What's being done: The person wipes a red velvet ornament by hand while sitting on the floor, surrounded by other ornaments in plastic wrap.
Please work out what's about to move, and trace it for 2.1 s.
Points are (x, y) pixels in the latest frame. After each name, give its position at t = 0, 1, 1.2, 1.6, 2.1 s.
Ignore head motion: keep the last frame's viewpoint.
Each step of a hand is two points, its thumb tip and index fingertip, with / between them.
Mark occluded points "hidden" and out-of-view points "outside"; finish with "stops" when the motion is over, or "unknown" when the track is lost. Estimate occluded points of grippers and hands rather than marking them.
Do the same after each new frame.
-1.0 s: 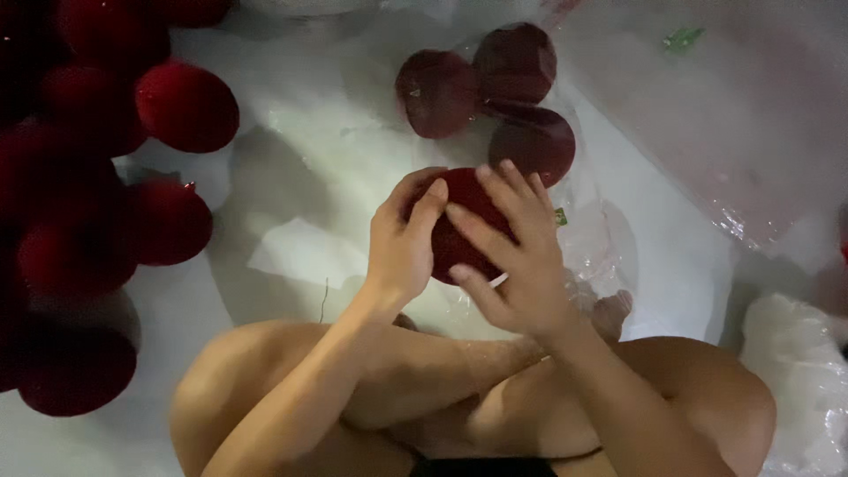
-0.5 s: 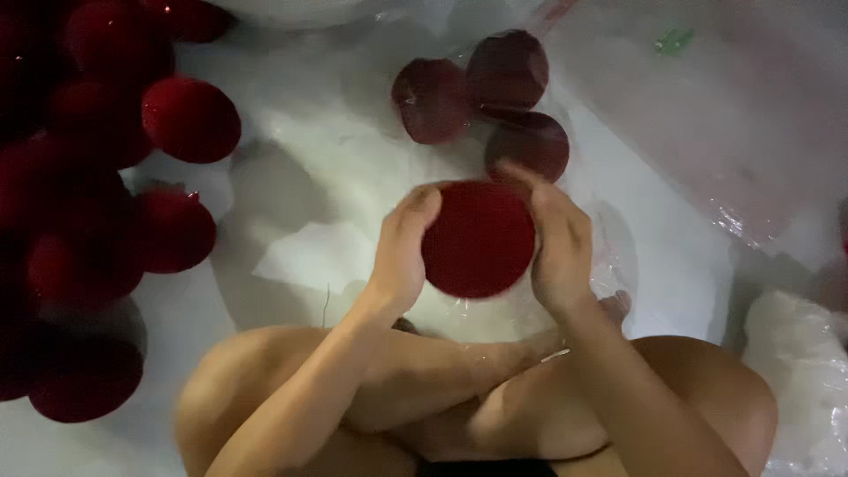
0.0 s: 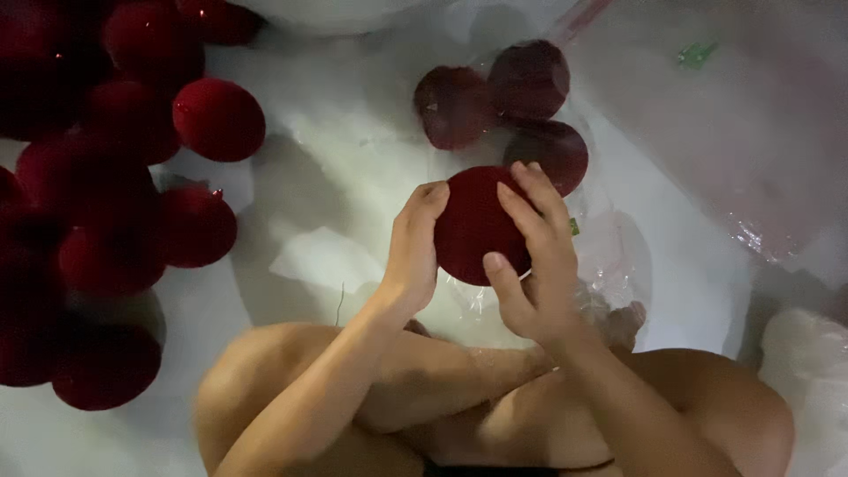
red velvet ball ornament: (485, 227) (490, 240) (488, 255) (515, 208) (484, 257)
left hand: (444, 187)/(465, 189) (438, 189)/(467, 176) (437, 184)/(481, 177) (454, 193)/(477, 165) (421, 189)/(478, 167)
right hand: (492, 245)/(500, 186) (505, 248)/(518, 184) (505, 266)/(513, 190) (483, 250)/(556, 157) (463, 303)/(511, 194)

